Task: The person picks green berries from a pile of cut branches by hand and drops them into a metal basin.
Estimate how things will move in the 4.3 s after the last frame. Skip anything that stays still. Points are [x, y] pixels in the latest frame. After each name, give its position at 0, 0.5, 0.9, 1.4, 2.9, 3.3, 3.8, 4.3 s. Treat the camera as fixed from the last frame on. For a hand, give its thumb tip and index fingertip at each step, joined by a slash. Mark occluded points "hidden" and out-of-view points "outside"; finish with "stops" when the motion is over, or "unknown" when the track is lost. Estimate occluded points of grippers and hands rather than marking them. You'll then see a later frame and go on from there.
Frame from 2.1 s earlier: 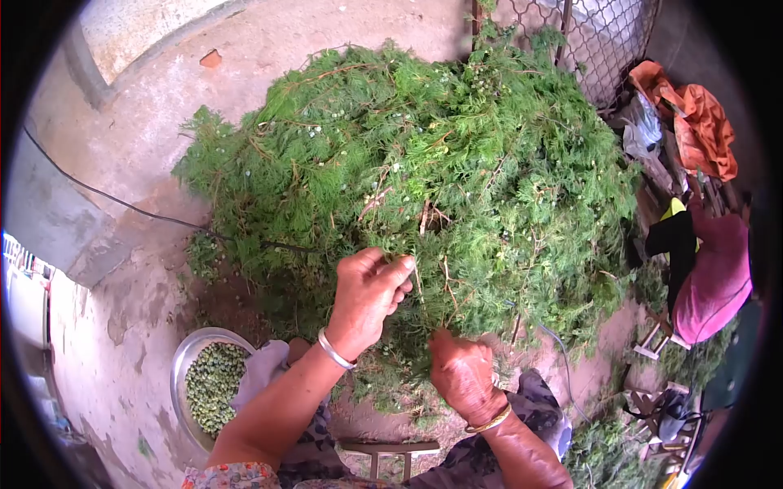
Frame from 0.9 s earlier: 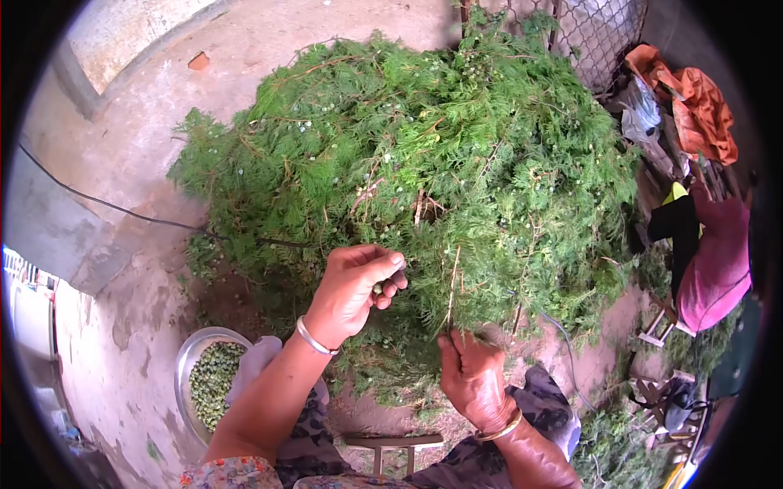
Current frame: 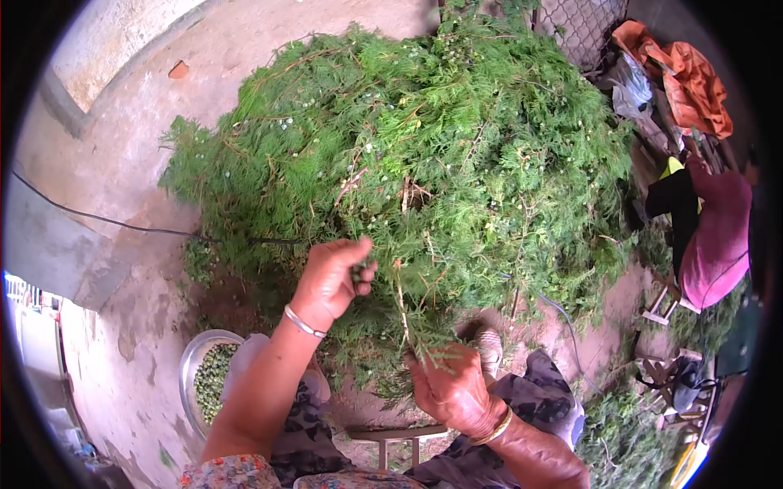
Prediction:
small leafy cypress sprig: [406, 315] [439, 277] [478, 267] [454, 280] [458, 276] [478, 279] [547, 283] [545, 294]
left hand: [370, 244]/[366, 248] [428, 274]/[422, 274] [429, 294]/[434, 296] [384, 259]/[388, 269] [396, 257]/[432, 277] [422, 287]/[425, 286] [247, 257]/[250, 258] [241, 325]/[233, 315]
right hand: [418, 373]/[413, 355] [427, 355]/[434, 353] [444, 315]/[445, 311] [429, 319]/[430, 316] [427, 313]/[430, 303] [463, 284]/[463, 292] [538, 266]/[534, 289] [521, 280]/[526, 311]

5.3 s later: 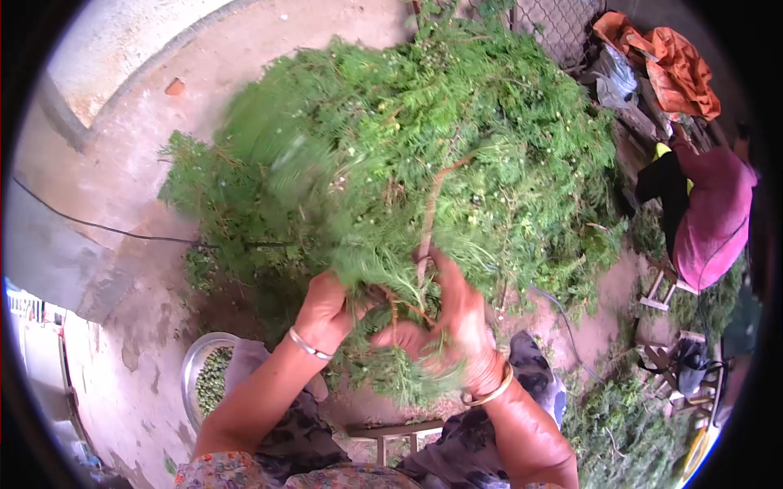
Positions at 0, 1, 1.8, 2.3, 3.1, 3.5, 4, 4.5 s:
forked leafy cypress branch: [385, 251] [339, 243] [430, 262] [455, 256] [399, 252] [397, 261] [386, 258] [387, 260]
left hand: [357, 263]/[365, 254] [356, 262]/[359, 254] [382, 327]/[394, 305] [369, 320]/[375, 304] [309, 246]/[316, 247] [358, 274]/[357, 246] [382, 333]/[386, 310] [333, 252]/[336, 252]
right hand: [384, 324]/[420, 254] [485, 480]/outside [438, 238]/[417, 249] [458, 254]/[443, 261] [405, 283]/[423, 296] [390, 296]/[404, 307] [389, 275]/[426, 310] [397, 295]/[422, 312]

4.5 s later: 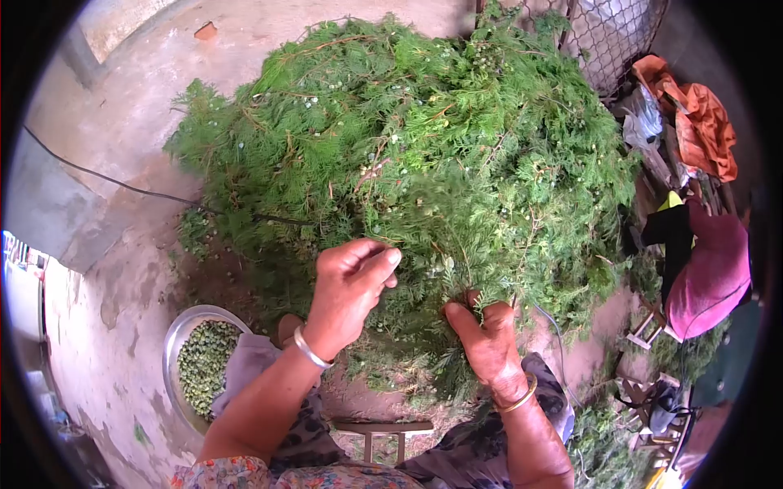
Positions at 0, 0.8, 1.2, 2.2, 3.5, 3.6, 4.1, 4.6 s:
forked leafy cypress branch: [450, 275] [457, 283] [454, 289] [452, 292] [449, 288] [447, 290] [444, 289] [442, 296]
left hand: [400, 259]/[400, 259] [448, 295]/[441, 269] [439, 302]/[435, 281] [420, 269]/[418, 277] [421, 276]/[418, 288] [425, 284]/[422, 295] [426, 296]/[428, 295] [425, 298]/[434, 298]
right hand: [448, 310]/[469, 330] [441, 326]/[454, 337] [443, 335]/[442, 334] [458, 319]/[451, 333] [430, 324]/[441, 322] [422, 333]/[434, 327] [425, 327]/[435, 324] [420, 330]/[427, 329]

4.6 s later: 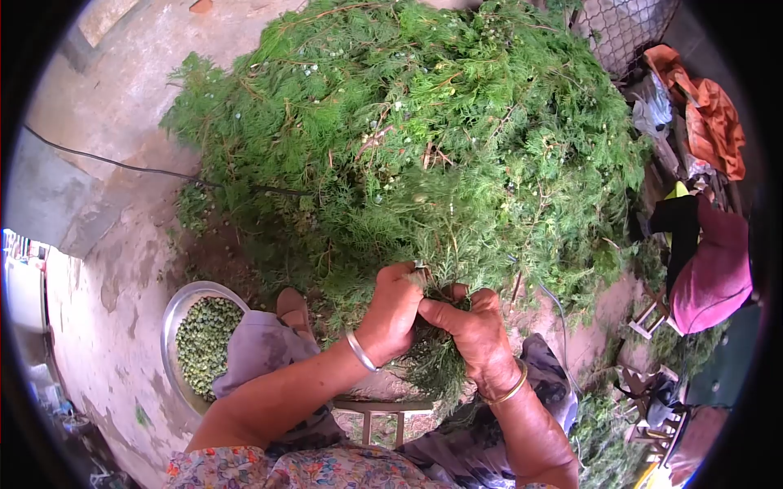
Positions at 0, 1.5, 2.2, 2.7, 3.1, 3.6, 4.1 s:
forked leafy cypress branch: [448, 269] [453, 262] [452, 264] [444, 268] [444, 267] [428, 285] [435, 278]
left hand: [429, 271]/[439, 272] [407, 232]/[407, 238] [434, 274]/[434, 277] [428, 282]/[430, 267] [427, 274]/[425, 265] [405, 276]/[421, 274] [379, 260]/[391, 248]
right hand: [423, 306]/[430, 305] [437, 300]/[448, 301] [446, 287]/[457, 301] [453, 287]/[457, 302] [460, 284]/[464, 309] [454, 303]/[445, 312] [458, 298]/[467, 317]

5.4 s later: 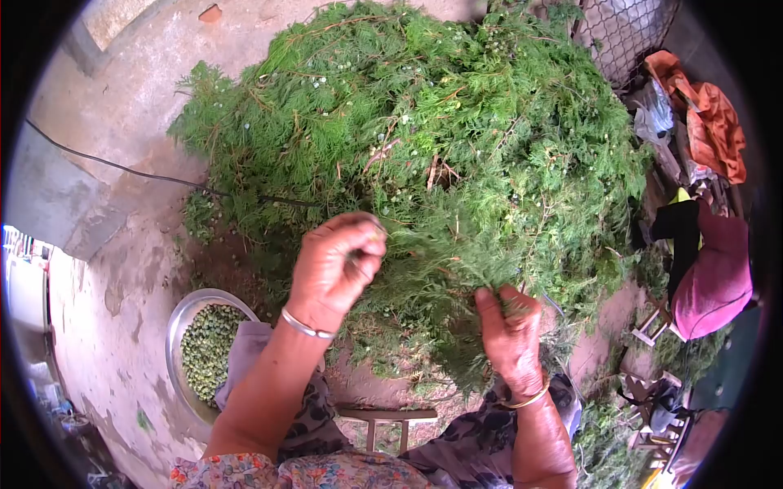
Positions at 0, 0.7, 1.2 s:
left hand: [367, 229]/[373, 220] [178, 266]/[184, 278] [334, 289]/[307, 242]
right hand: [481, 295]/[491, 315] [467, 302]/[468, 304] [444, 304]/[453, 306]

